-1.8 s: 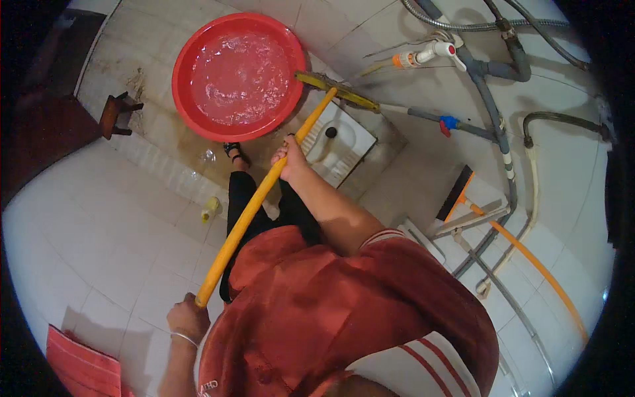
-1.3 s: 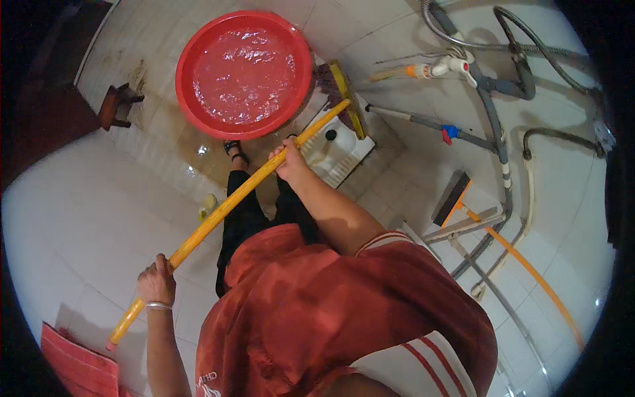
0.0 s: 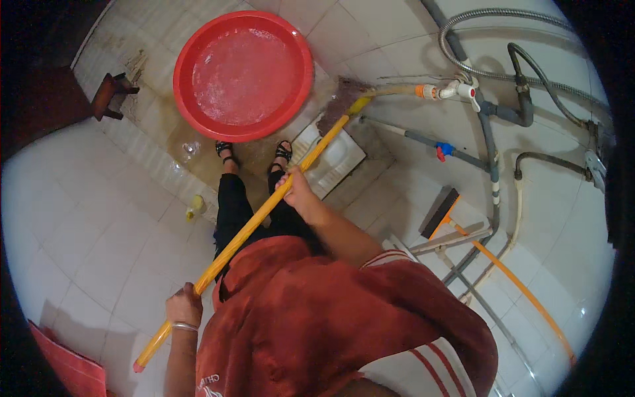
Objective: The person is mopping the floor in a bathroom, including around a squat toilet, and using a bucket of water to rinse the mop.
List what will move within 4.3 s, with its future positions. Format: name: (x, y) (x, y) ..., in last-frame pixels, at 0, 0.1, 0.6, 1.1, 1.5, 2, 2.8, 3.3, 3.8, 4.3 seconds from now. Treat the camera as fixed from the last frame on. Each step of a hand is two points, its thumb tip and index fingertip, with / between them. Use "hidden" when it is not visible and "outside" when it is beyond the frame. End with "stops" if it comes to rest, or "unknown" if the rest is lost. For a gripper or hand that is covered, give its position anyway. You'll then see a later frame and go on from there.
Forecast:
mop with yellow handle: (273, 200) (273, 202) (272, 203) (264, 206) (264, 201) (263, 197) (258, 192) (251, 193) (241, 184) (254, 197)
left hand: (195, 294)/(191, 293) (193, 295)/(190, 294) (193, 296)/(192, 293) (185, 284)/(184, 279) (179, 271)/(178, 269) (172, 259)/(172, 255) (161, 247)/(159, 246) (156, 242)/(155, 241) (140, 231)/(137, 229) (177, 272)/(167, 266)
right hand: (288, 166)/(289, 172) (285, 166)/(288, 175) (283, 169)/(285, 181) (285, 167)/(288, 178) (291, 161)/(292, 170) (298, 157)/(300, 168) (301, 152)/(304, 163) (303, 150)/(305, 161) (305, 141)/(305, 155) (285, 157)/(285, 166)

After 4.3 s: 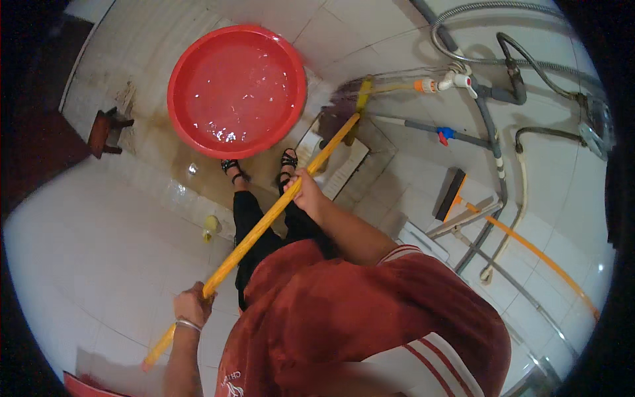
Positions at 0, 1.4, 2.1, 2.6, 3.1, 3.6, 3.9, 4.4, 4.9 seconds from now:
mop with yellow handle: (275, 211) (287, 203) (289, 210) (290, 212) (292, 210) stops
left hand: (211, 296)/(200, 292) (230, 302)/(225, 298) (233, 326)/(226, 322) (235, 331)/(226, 327) (232, 327)/(226, 324) (232, 319)/(226, 317) (231, 312)/(224, 310) (226, 305)/(221, 302) (224, 297)/(217, 294)
right hand: (297, 167)/(298, 176) (298, 169)/(300, 176) (289, 188)/(295, 193) (290, 190)/(297, 194) (293, 186)/(301, 189) (301, 179)/(307, 183) (308, 174)/(313, 178) (317, 171)/(317, 179) (323, 170)/(322, 175)

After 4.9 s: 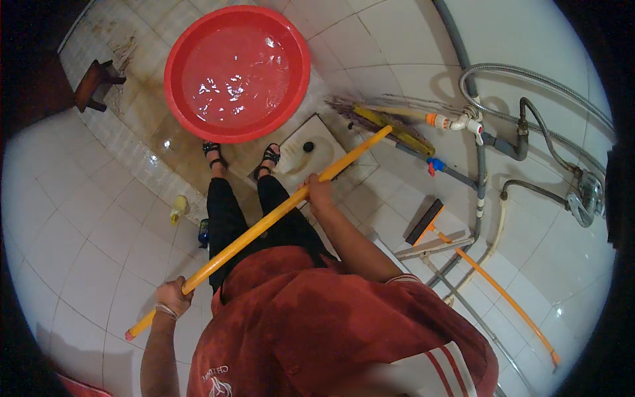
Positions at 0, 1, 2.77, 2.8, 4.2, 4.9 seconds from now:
mop with yellow handle: (279, 212) (260, 203) (269, 189) (269, 189) (288, 179) (297, 193)
left hand: (190, 289)/(183, 285) (154, 298)/(149, 298) (143, 240)/(141, 247) (143, 241)/(141, 248) (257, 264)/(246, 261) (245, 320)/(229, 294)
right hand: (312, 175)/(309, 180) (282, 167)/(280, 176) (319, 152)/(321, 166) (319, 153)/(321, 166) (280, 155)/(276, 160) (303, 156)/(301, 159)

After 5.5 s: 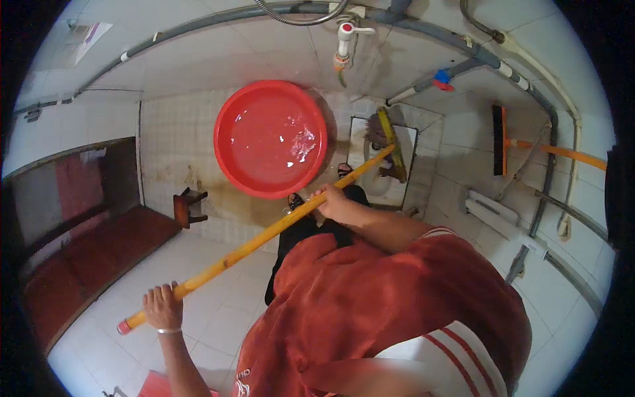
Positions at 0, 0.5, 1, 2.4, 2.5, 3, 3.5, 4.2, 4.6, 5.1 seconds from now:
mop with yellow handle: (296, 215) (253, 209) (219, 234) (216, 242) (212, 236) (189, 224) (197, 220) (212, 242) (206, 262) (164, 245)
left hand: (172, 284)/(169, 294) (144, 211)/(137, 219) (141, 232)/(137, 233) (147, 229)/(146, 227) (145, 223)/(142, 223) (121, 208)/(119, 210) (121, 210)/(118, 211) (137, 231)/(136, 234) (105, 250)/(101, 256) (83, 230)/(79, 235)
right hand: (321, 182)/(323, 186) (319, 188)/(319, 193) (290, 223)/(290, 225) (294, 240)/(293, 242) (292, 237)/(291, 238) (268, 227)/(267, 227) (279, 221)/(279, 221) (291, 242)/(289, 243) (290, 249)/(289, 252) (251, 237)/(251, 237)

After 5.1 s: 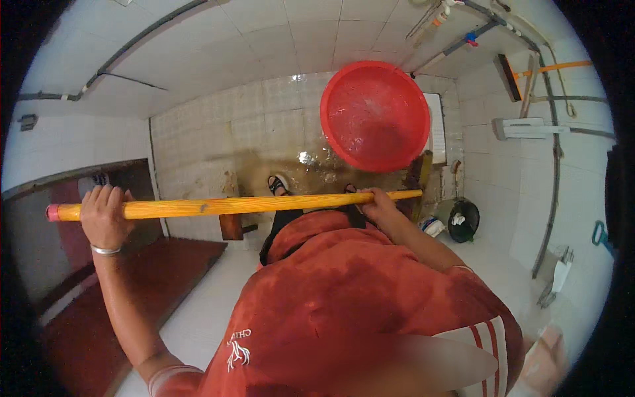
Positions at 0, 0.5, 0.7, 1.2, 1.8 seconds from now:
mop with yellow handle: (283, 202) (166, 202) (142, 219) (130, 237) (98, 251)
left hand: (123, 194)/(116, 202) (63, 241)/(58, 241) (60, 273)/(59, 275) (60, 310)/(60, 313) (64, 320)/(63, 321)
right hand: (365, 188)/(364, 189) (277, 151)/(276, 152) (241, 140)/(241, 141) (182, 145)/(182, 150) (130, 190)/(133, 190)

